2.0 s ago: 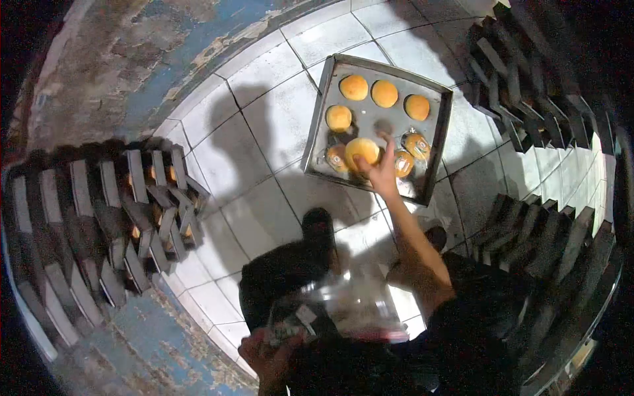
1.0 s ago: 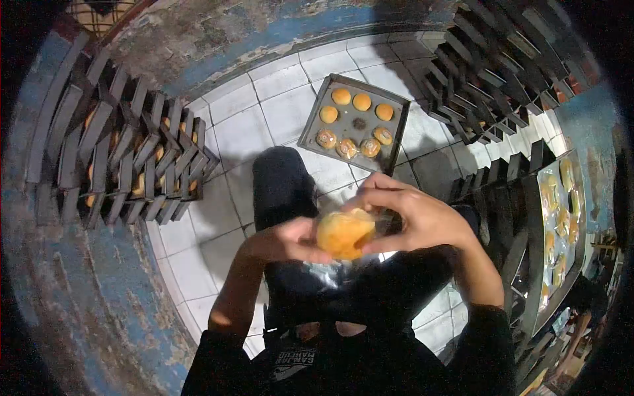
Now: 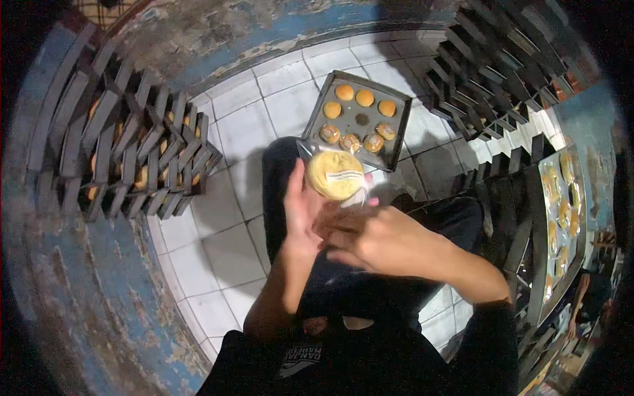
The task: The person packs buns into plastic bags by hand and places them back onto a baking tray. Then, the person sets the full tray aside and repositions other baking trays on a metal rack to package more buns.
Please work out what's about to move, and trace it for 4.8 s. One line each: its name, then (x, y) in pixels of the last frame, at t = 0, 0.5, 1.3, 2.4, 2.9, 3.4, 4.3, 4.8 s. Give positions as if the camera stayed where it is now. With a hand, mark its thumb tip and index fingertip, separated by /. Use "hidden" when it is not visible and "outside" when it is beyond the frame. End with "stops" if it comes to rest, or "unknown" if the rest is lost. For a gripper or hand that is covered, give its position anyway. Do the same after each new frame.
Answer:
round golden bun: (335, 174) (307, 165) (290, 176) (317, 218) (343, 257) (379, 109) (368, 120) (368, 120)
clear printed plastic bag: (335, 178) (307, 167) (290, 176) (317, 218) (343, 257) (379, 109) (368, 120) (368, 120)
left hand: (297, 160)/(345, 154) (269, 158)/(296, 136) (242, 178)/(282, 150) (287, 226)/(282, 233) (290, 218)/(279, 212) (266, 206)/(266, 208) (286, 215)/(283, 214) (332, 213)/(338, 202)
right hand: (339, 252)/(331, 237) (333, 305)/(334, 291) (312, 208)/(309, 194) (344, 211)/(347, 210) (346, 222)/(333, 226) (394, 107)/(390, 95) (367, 256)/(366, 246) (393, 195)/(397, 206)

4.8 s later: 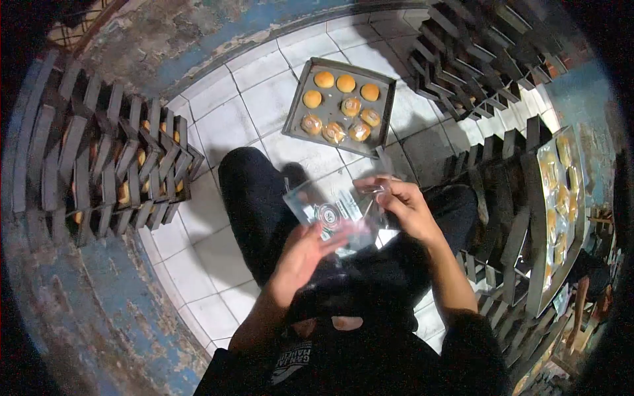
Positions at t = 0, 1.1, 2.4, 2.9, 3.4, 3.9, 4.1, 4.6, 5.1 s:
round golden bun: (312, 99) (311, 101) (334, 242) (318, 165) (278, 159) (275, 200) (294, 202) (295, 198) (310, 233)
clear printed plastic bag: (332, 213) (308, 224) (339, 240) (328, 171) (282, 159) (278, 198) (293, 195) (297, 198) (311, 234)
left hand: (312, 221)/(320, 207) (257, 171)/(253, 174) (327, 272)/(335, 240) (257, 210)/(290, 158) (225, 164)/(257, 137) (231, 222)/(240, 193) (260, 212)/(250, 196) (260, 229)/(254, 234) (272, 219)/(256, 212)
right hand: (378, 199)/(383, 210) (309, 96)/(318, 89) (345, 304)/(316, 252) (332, 247)/(327, 232) (300, 309)/(297, 292) (292, 208)/(288, 197) (298, 197)/(295, 190) (324, 215)/(326, 204) (328, 218)/(313, 215)

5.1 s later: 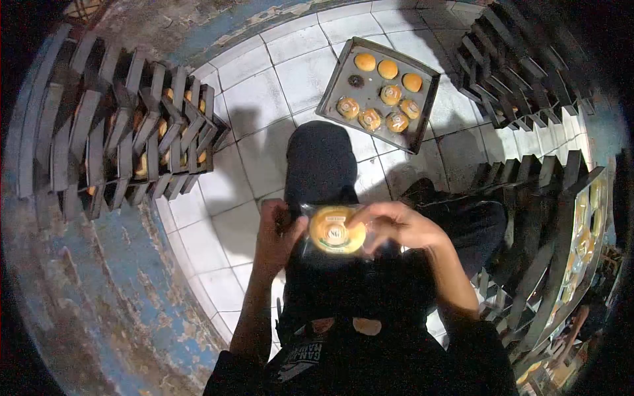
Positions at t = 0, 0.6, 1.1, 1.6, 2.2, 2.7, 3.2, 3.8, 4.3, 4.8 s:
round golden bun: (338, 230) (352, 78) stops
round golden bun: (412, 82) (412, 82) (412, 82) (412, 82) (412, 82) (412, 81) (415, 86) (395, 256) (409, 277) (343, 205)
clear printed plastic bag: (338, 230) (352, 78) stops
clear printed plastic bag: hidden hidden (375, 235) (386, 248) (379, 117) (359, 111) (377, 101) (379, 269) (401, 272) (344, 213)
left hand: (304, 218)/(286, 209) (295, 200)/(277, 190) (299, 211)/(285, 204) (355, 251)/(354, 223) (326, 146)/(319, 146) (315, 140)/(309, 140) (333, 132)/(325, 129) (363, 287)/(377, 237) (376, 259)/(352, 195) (291, 188)/(340, 151)
right hand: (367, 233)/(351, 226) (375, 101)/(375, 103) (395, 249)/(402, 245) (427, 242)/(427, 249) (410, 117)/(410, 115) (413, 86)/(422, 92) (427, 75)/(402, 76) (412, 286)/(412, 221) (432, 267)/(426, 254) (343, 300)/(344, 279)

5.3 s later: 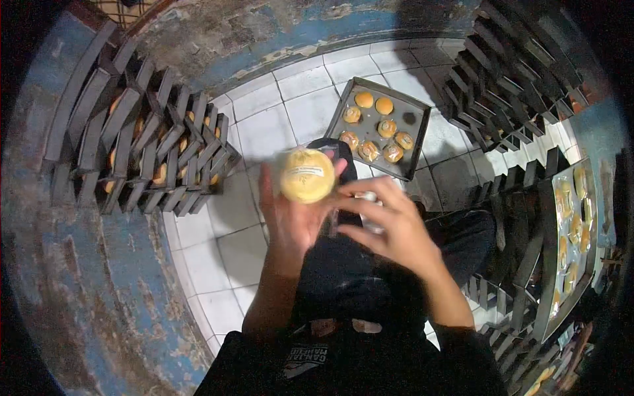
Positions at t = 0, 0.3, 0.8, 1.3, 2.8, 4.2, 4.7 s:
round golden bun: (307, 175) (321, 199) (338, 207) (338, 229) (411, 116) stops
clear printed plastic bag: (307, 177) (322, 198) (338, 207) (338, 231) (411, 116) stops
clear printed plastic bag: hidden hidden hidden hidden (379, 235) (348, 181) (322, 185)
left hand: (261, 167)/(310, 147) (286, 196)/(286, 182) (305, 191)/(299, 191) (310, 230)/(304, 238) (307, 210)/(294, 204) (331, 179)/(338, 182) (298, 188)/(306, 191)
right hand: (346, 224)/(346, 204) (349, 200)/(350, 190) (357, 192)/(360, 184) (367, 224)/(372, 226) (389, 233)/(404, 227) (431, 154)/(429, 147) (408, 210)/(405, 206)

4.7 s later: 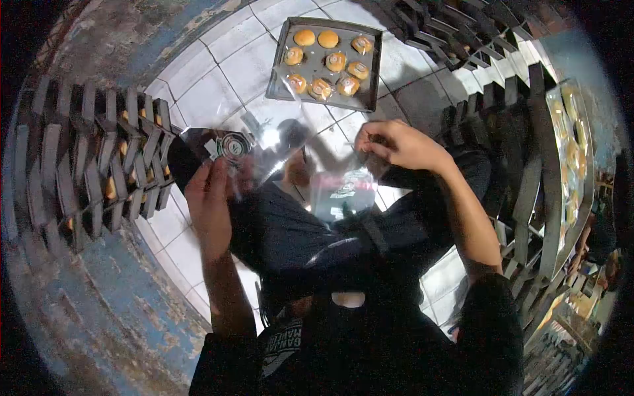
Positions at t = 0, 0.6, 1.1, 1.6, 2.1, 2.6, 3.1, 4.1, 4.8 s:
round golden bun: (328, 39) (328, 39) (328, 39) (327, 39) (314, 39) (307, 67) (321, 185) (283, 115) (244, 142)
clear printed plastic bag: (250, 147) (255, 159) (265, 137) (271, 149) (277, 135) (266, 139) (322, 204) (289, 120) (254, 141)
left hand: (220, 160)/(233, 159) (238, 189)/(254, 186) (235, 120)/(237, 131) (236, 102)/(233, 112) (237, 100)/(236, 108) (239, 125)/(246, 124) (302, 237)/(323, 200) (215, 115)/(266, 80) (187, 171)/(215, 137)
right hand: (370, 149)/(365, 145) (340, 136)/(333, 128) (322, 46)/(320, 52) (324, 35)/(334, 34) (314, 28)/(318, 26) (307, 61)/(313, 24) (341, 201)/(313, 135) (295, 234)/(286, 203) (251, 159)/(249, 139)

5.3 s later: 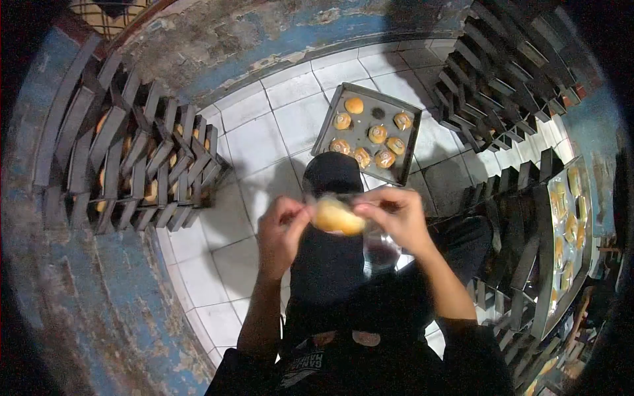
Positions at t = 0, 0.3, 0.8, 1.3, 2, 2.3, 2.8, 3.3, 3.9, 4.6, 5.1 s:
round golden bun: (338, 218) (334, 208) (333, 234) (391, 119) (379, 113) stops
round golden bun: (354, 105) (354, 105) (354, 105) (354, 105) (354, 105) (354, 105) (354, 105) (354, 105) (352, 103) (386, 129) (405, 232)
clear printed plastic bag: (338, 216) (334, 208) (333, 234) (391, 119) (379, 113) stops
clear printed plastic bag: hidden hidden hidden hidden (373, 251) (367, 255) (373, 229) (330, 167) (334, 162) (339, 155) (386, 255)
left hand: (307, 212)/(301, 215) (301, 226)/(294, 233) (314, 244)/(308, 248) (313, 224)/(302, 217) (308, 227)/(296, 222) (325, 239)/(315, 227) (354, 236)/(362, 237) (306, 178)/(302, 185) (299, 164)/(294, 172) (317, 163)/(316, 171) (345, 246)/(354, 229)
right hand: (359, 210)/(358, 201) (371, 221)/(371, 215) (361, 239)/(357, 231) (399, 123)/(406, 111) (383, 260)/(398, 246) (375, 271)/(374, 266) (423, 216)/(442, 224) (381, 162)/(380, 159) (352, 100)/(360, 99) (394, 118)/(388, 108) (415, 252)/(413, 198)

